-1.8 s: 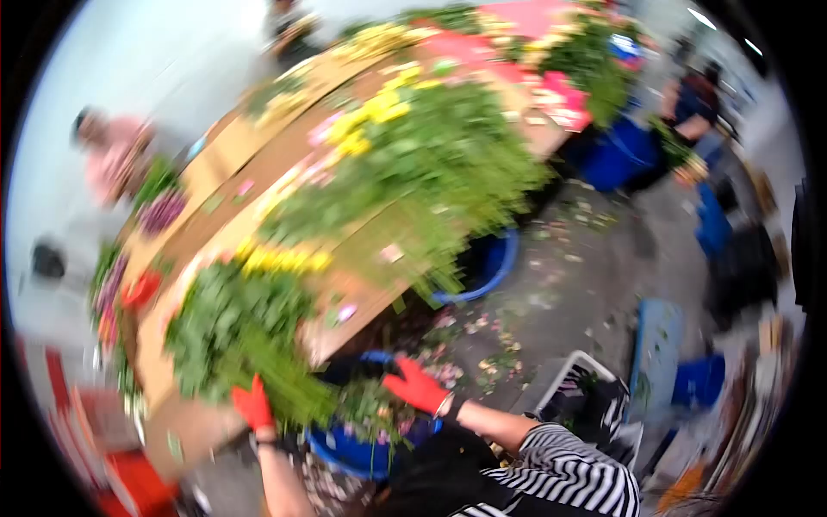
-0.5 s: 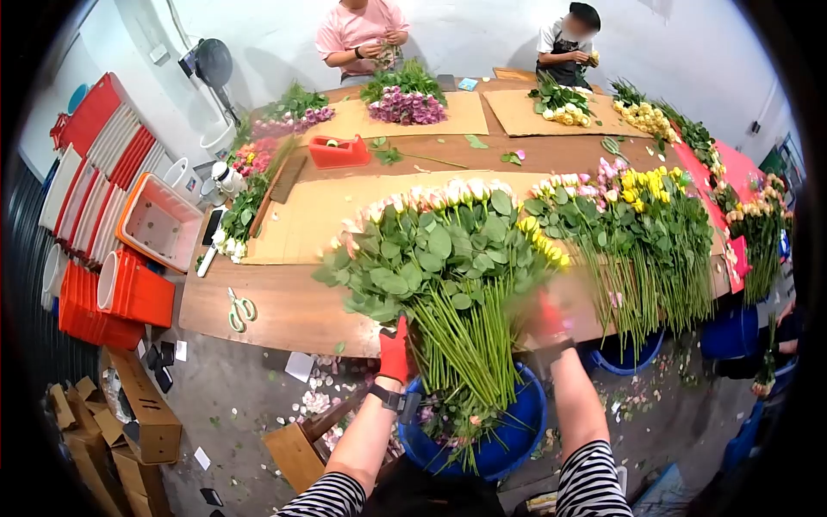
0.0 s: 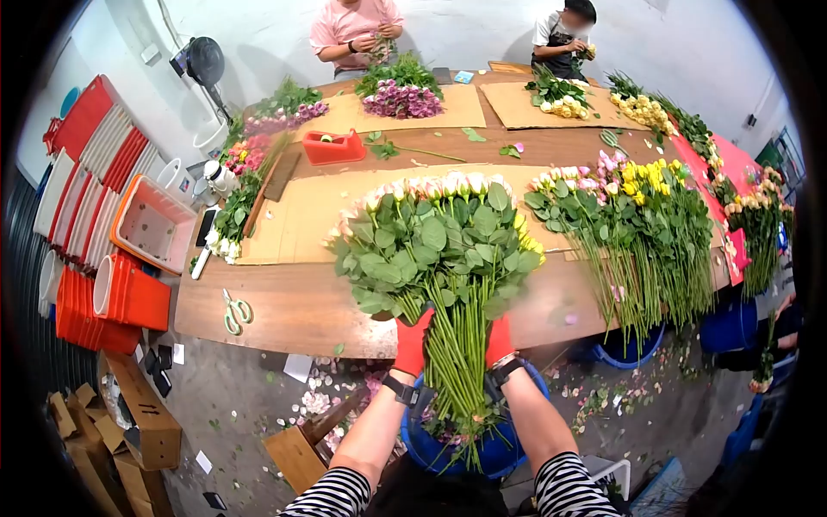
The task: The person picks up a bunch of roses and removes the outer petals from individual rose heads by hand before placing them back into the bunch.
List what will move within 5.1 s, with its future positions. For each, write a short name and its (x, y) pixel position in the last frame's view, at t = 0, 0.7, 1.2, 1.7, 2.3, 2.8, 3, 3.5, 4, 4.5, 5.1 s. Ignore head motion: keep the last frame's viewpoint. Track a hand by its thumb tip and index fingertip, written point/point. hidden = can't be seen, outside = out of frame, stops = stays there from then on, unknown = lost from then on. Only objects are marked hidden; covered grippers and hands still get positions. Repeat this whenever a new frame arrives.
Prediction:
large bunch of pink and yellow roses: (442, 265) (392, 259) (385, 260) stops
left hand: (428, 311)/(412, 300) (352, 305)/(357, 298) (330, 339)/(324, 321) (338, 325)/(319, 314) (352, 319)/(334, 307) (357, 307)/(340, 295) (357, 306)/(340, 295) (354, 305)/(338, 294) (346, 305)/(332, 296) (318, 316)/(303, 312) (314, 317)/(299, 316)
right hand: (499, 300)/(487, 299) (411, 295)/(440, 287) (460, 337)/(489, 323) (483, 354)/(509, 338) (503, 316)/(532, 302) stops

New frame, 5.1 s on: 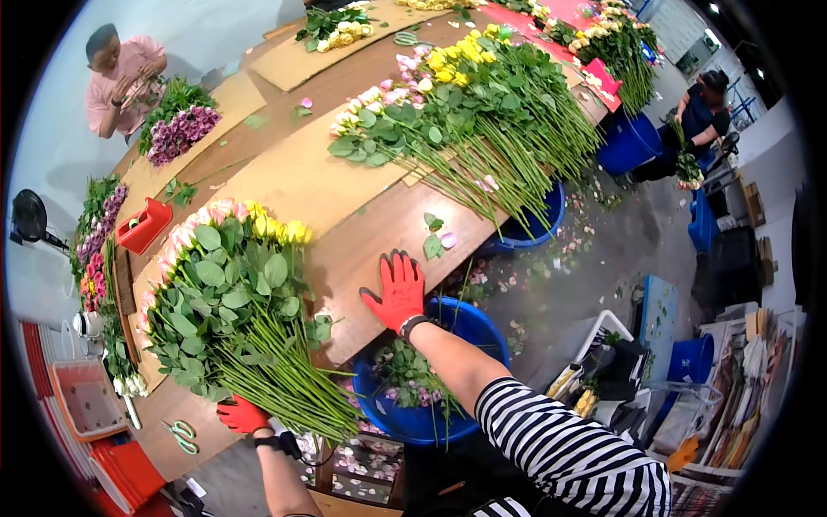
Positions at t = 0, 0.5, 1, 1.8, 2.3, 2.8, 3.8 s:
left hand: (228, 397)/(217, 405) (396, 286)/(369, 269) (425, 281)/(394, 246) (422, 279)/(390, 250) stops
right hand: (365, 292)/(386, 257) (393, 283)/(397, 261) (473, 166)/(485, 161) (462, 159)/(472, 150) (479, 144)/(477, 139) (470, 128)/(468, 123) (487, 138)/(494, 122)

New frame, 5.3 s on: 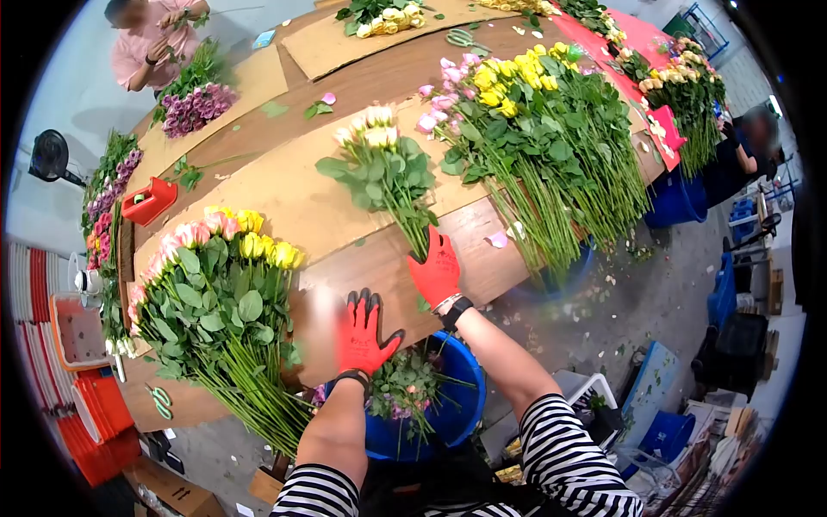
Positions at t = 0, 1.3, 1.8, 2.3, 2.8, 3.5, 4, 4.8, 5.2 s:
small bunch of pale pink roses: (388, 178) (391, 154) (376, 171) stops
right hand: (412, 256)/(431, 225) (406, 236)/(420, 215) (395, 256)/(415, 224) (467, 450)/(492, 429) (436, 499)/(455, 478) (410, 498)/(420, 477) (433, 503)/(441, 484) (436, 491)/(437, 471) (423, 492)/(424, 472)

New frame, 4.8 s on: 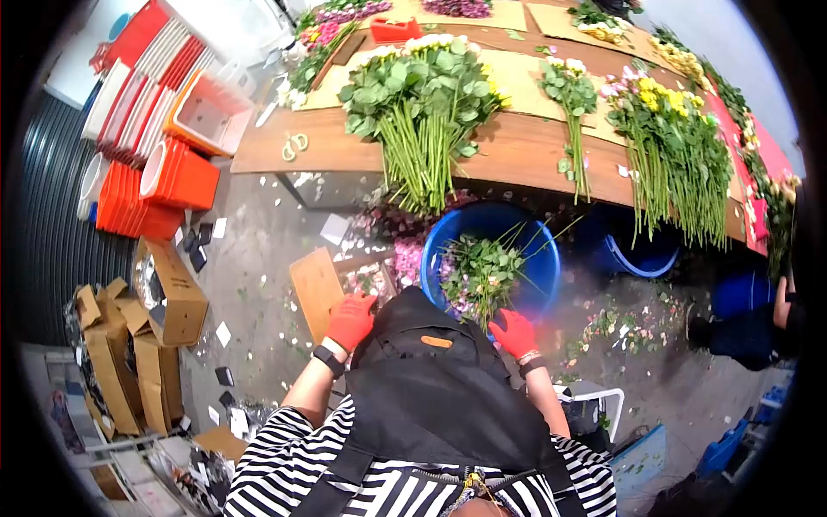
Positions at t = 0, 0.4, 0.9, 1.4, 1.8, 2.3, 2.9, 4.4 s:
large bunch of pink and yellow roses: (420, 110) (420, 110) (420, 110) (417, 106) (399, 89) (418, 103) (411, 86) (416, 85)
left hand: (372, 314)/(373, 301) (355, 302)/(344, 290) (366, 159)/(371, 161) (385, 122)/(383, 123) (372, 109)/(373, 107) (386, 116)/(377, 112) (401, 118)/(405, 96) (397, 83)/(410, 81)
right hand: (490, 327)/(502, 311) (480, 320)/(491, 305) (454, 216)/(465, 197) (388, 126)/(409, 115) (374, 115)/(386, 103) (417, 126)/(427, 118) (420, 107)/(431, 97) (433, 207)/(442, 191)

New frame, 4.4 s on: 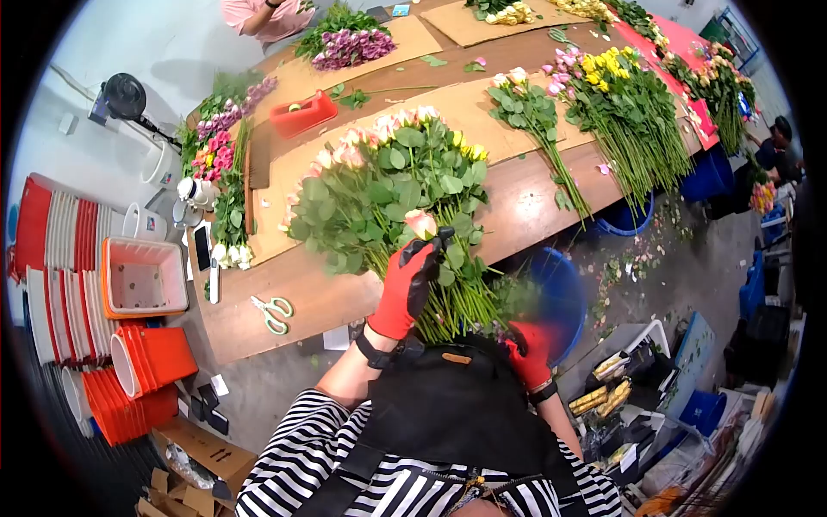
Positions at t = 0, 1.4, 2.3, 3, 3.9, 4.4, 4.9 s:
peach rose: (421, 226) (532, 301) (532, 293) (529, 290) (493, 275) (347, 268) (328, 239)
left hand: (432, 255)/(440, 240) (514, 331)/(516, 313) (514, 321)/(509, 295) (504, 320)/(512, 289) (488, 297)/(502, 305) (382, 279)/(398, 261) (364, 245)/(371, 224)
right hand: (509, 340)/(510, 323) (558, 315)/(560, 297) (544, 314)/(553, 296) (538, 315)/(560, 290) (558, 308)/(567, 290) (444, 259)/(455, 244) (476, 273)/(480, 258)

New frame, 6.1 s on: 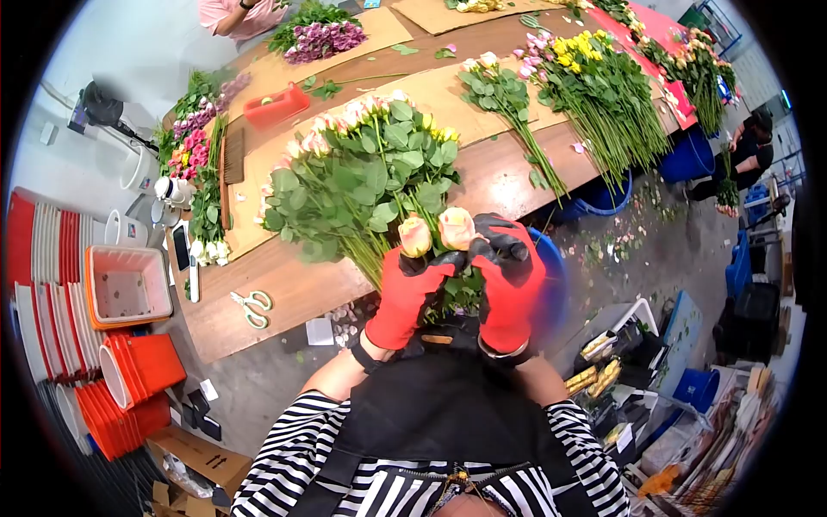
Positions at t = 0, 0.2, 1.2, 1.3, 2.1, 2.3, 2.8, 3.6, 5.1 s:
peach rose: (415, 238) (415, 235) (444, 252) (443, 254) (457, 254) (460, 256) (458, 255) (447, 253) (279, 251)
peach rose: (456, 229) (454, 224) (486, 247) (486, 250) (495, 255) (498, 256) (495, 254) (497, 256) (288, 233)
left hand: (446, 268)/(445, 249) (442, 259)/(444, 235) (456, 278)/(454, 251) (456, 281)/(453, 247) (475, 288)/(471, 255) (476, 290)/(472, 253) (469, 286)/(466, 253) (487, 282)/(473, 254) (330, 243)/(324, 210)
right hand: (474, 251)/(486, 231) (512, 249)/(510, 229) (505, 268)/(515, 239) (507, 266)/(510, 248) (521, 270)/(519, 255) (517, 265)/(509, 249) (513, 288)/(527, 261) (507, 271)/(524, 255) (425, 237)/(427, 218)

